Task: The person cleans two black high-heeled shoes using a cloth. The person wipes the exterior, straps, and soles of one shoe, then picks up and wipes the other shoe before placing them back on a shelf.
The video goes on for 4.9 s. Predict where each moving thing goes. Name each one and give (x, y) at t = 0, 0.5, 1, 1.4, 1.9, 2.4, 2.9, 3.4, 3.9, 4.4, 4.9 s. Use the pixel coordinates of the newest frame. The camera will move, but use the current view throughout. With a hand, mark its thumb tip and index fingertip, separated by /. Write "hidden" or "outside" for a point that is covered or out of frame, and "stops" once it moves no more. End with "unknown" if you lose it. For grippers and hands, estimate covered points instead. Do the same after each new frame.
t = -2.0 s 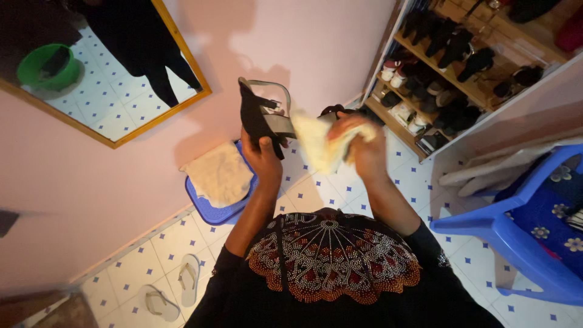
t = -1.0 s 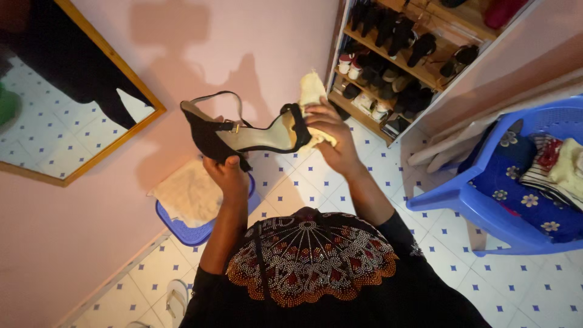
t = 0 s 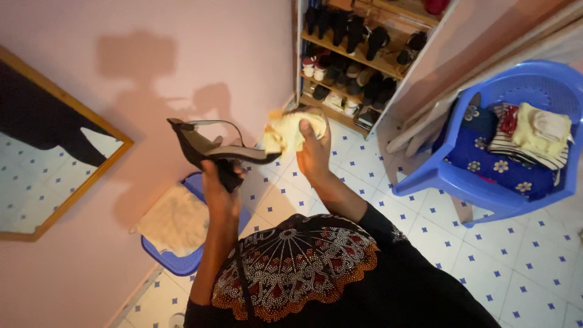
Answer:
black ankle-strap high-heeled sandal: (223, 153) (253, 156) (245, 121) (236, 129) (221, 117) (215, 100) (216, 126) (231, 113) (226, 116) (248, 159) (246, 152)
pale yellow cleaning cloth: (290, 132) (299, 118) (247, 142) (250, 153) (229, 155) (218, 138) (280, 148) (248, 134) (241, 126) (247, 124) (283, 116)
left hand: (205, 161)/(217, 140) (264, 175)/(257, 162) (261, 166)/(243, 147) (257, 162)/(234, 148) (243, 162)/(242, 148) (203, 168)/(231, 143) (181, 176)/(232, 137) (217, 182)/(242, 145) (216, 175)/(233, 148) (255, 185)/(244, 155) (285, 190)/(266, 151)
right hand: (299, 128)/(301, 118) (314, 118)/(310, 111) (269, 148)/(253, 139) (269, 158)/(260, 150) (244, 183)/(235, 147) (242, 162)/(222, 142) (299, 137)/(293, 130) (248, 165)/(233, 164) (244, 162)/(226, 155) (251, 146)/(248, 135) (278, 130)/(296, 104)

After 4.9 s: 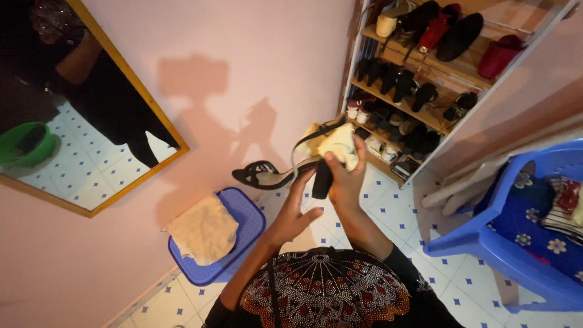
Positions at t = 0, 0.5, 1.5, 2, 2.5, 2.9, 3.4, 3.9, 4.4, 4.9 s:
black ankle-strap high-heeled sandal: (293, 169) (298, 171) (276, 167) (288, 168) (285, 160) (295, 155) (299, 165) (307, 166) (273, 121) (307, 135)
pale yellow cleaning cloth: (334, 144) (346, 138) (318, 166) (330, 176) (335, 162) (360, 159) (358, 140) (357, 145) (348, 144) (285, 178)
left hand: (323, 212)/(311, 173) (268, 189)/(270, 163) (241, 199)/(235, 166) (232, 187)/(253, 163) (250, 192)/(252, 163) (259, 180)/(272, 169) (255, 181)/(293, 180) (254, 185)/(296, 173) (257, 164)/(255, 135) (280, 172)/(280, 148)
right hand: (327, 155)/(347, 135) (343, 152)/(358, 129) (306, 177)/(307, 151) (327, 177)/(298, 175) (314, 172)/(307, 164) (338, 168)/(322, 161) (344, 149)/(322, 157) (335, 152)/(324, 150) (350, 164)/(350, 141) (289, 182)/(288, 170)

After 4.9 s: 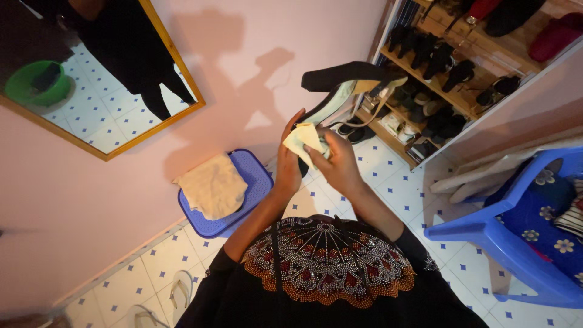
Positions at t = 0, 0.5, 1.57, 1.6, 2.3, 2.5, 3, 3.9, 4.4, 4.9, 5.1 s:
black ankle-strap high-heeled sandal: (333, 100) (318, 105) (310, 104) (312, 104) (283, 78) (279, 81) (334, 94) (329, 120) (323, 160) (330, 147) (331, 139)
pale yellow cleaning cloth: (303, 143) (309, 149) (276, 167) (275, 167) (291, 141) (293, 156) (326, 122) (410, 115) (330, 124) (360, 119) (371, 123)
left hand: (299, 137)/(302, 111) (281, 134)/(295, 123) (267, 143)/(282, 122) (268, 143)/(284, 123) (264, 124)/(290, 104) (258, 123)/(285, 104) (295, 139)/(307, 118) (321, 165)/(306, 126) (327, 179)/(325, 144) (323, 177)/(317, 145) (319, 175)/(312, 142)
right hand: (307, 148)/(308, 135) (314, 157)/(305, 134) (294, 180)/(284, 170) (291, 181)/(278, 172) (314, 166)/(294, 146) (322, 167)/(303, 158) (344, 145)/(346, 120) (422, 125)/(435, 105) (345, 120)/(336, 102) (382, 113)/(372, 106) (384, 113)/(382, 116)

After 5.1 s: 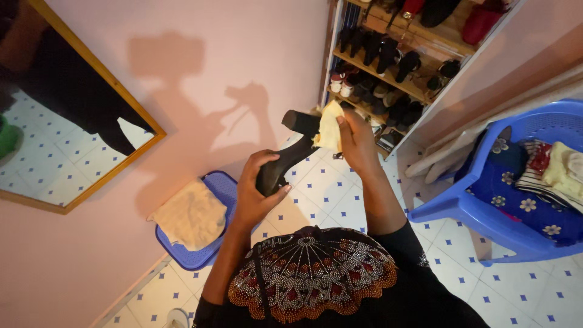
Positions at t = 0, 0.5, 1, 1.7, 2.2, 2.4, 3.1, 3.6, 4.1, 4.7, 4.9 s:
black ankle-strap high-heeled sandal: (293, 150) (295, 163) (296, 159) (247, 157) (287, 156) (275, 133) (256, 149) (239, 147) (239, 148) (280, 154) (305, 151)
pale yellow cleaning cloth: (329, 128) (320, 140) (330, 152) (312, 145) (279, 125) (252, 144) (265, 134) (258, 181) (290, 159) (312, 160) (327, 155)
left hand: (289, 187)/(275, 157) (294, 193)/(284, 161) (276, 178)/(266, 146) (209, 152)/(215, 130) (278, 146)/(284, 136) (256, 128)/(265, 119) (238, 144)/(258, 119) (192, 146)/(215, 112) (191, 147)/(215, 115) (231, 135)/(246, 115) (276, 143)/(279, 130)
right hand: (339, 117)/(338, 119) (322, 138)/(324, 116) (326, 148)/(325, 136) (318, 145)/(314, 130) (296, 132)/(285, 107) (278, 159)/(256, 141) (270, 158)/(258, 145) (273, 183)/(264, 189) (300, 156)/(292, 145) (310, 157)/(313, 150) (340, 142)/(333, 141)

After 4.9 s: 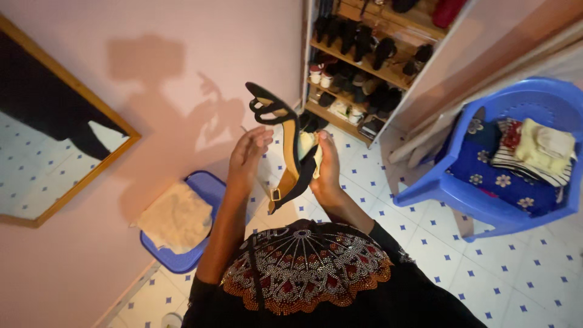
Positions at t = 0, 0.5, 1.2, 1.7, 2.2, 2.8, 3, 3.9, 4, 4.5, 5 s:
black ankle-strap high-heeled sandal: (290, 146) (299, 130) (272, 156) (257, 151) (277, 158) (251, 147) (284, 138) (369, 93) (381, 87) (395, 105) (388, 123)
pale yellow cleaning cloth: (312, 148) (306, 154) (300, 161) (313, 132) (255, 130) (299, 203) (306, 186) (378, 154) (384, 145) (390, 144) (385, 159)
black high-heeled sandal with rhinestone straps: (363, 42) (363, 42) (363, 42) (363, 42) (363, 42) (363, 42) (363, 42) (363, 42) (363, 42) (363, 42) (347, 50)
left hand: (259, 140)/(261, 126) (282, 153)/(279, 134) (274, 150)/(283, 133) (255, 144)/(259, 133) (274, 165)/(272, 146) (249, 146)/(265, 140) (283, 136)/(289, 130) (319, 117)/(323, 115) (323, 114)/(325, 112) (358, 71)/(344, 55) (352, 68)/(330, 65)
right hand: (323, 134)/(317, 133) (316, 142)/(303, 138) (306, 153)/(296, 147) (336, 136)/(323, 125) (277, 151)/(256, 132) (298, 190)/(285, 156) (300, 177)/(316, 132) (378, 129)/(372, 121) (381, 120)/(374, 112) (394, 113)/(386, 106) (403, 130)/(393, 120)

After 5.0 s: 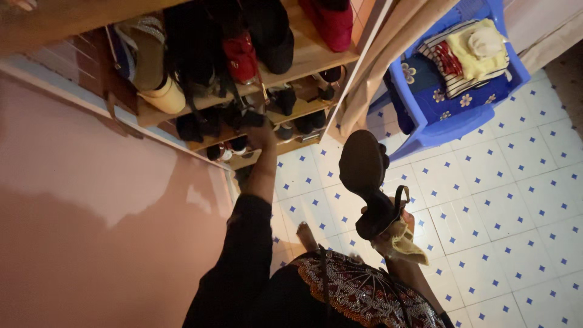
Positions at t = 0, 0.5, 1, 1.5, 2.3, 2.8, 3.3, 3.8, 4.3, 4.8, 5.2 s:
black ankle-strap high-heeled sandal: (369, 187) (381, 153) (436, 193) (471, 202) (456, 182) (459, 183) (454, 173) (458, 199) (446, 184) (431, 181) (464, 171)
pale yellow cleaning cloth: (403, 242) (412, 225) (456, 276) (475, 286) (454, 268) (456, 267) (451, 260) (455, 271) (443, 250) (433, 245) (458, 243)
black high-heeled sandal with rhinestone straps: (252, 117) (299, 156) (417, 273) (461, 307) (436, 276) (436, 276) (437, 273) (408, 275) (412, 298) (413, 288) (402, 301)
left hand: (265, 107)/(240, 119) (261, 181)/(277, 167) (313, 229)/(343, 212) (323, 238)/(352, 212) (337, 226)/(364, 209) (337, 225)/(366, 210) (326, 226)/(354, 203) (320, 231)/(311, 196) (321, 233)/(299, 205) (321, 226)/(311, 198) (309, 235)/(293, 200)
right hand: (391, 188)/(370, 179) (405, 196)/(378, 184) (454, 233)/(418, 221) (482, 241)/(438, 232) (454, 223)/(417, 223) (451, 225)/(419, 226) (452, 220)/(415, 214) (499, 247)/(453, 223) (486, 231)/(445, 200) (469, 225)/(425, 203) (496, 221)/(455, 202)

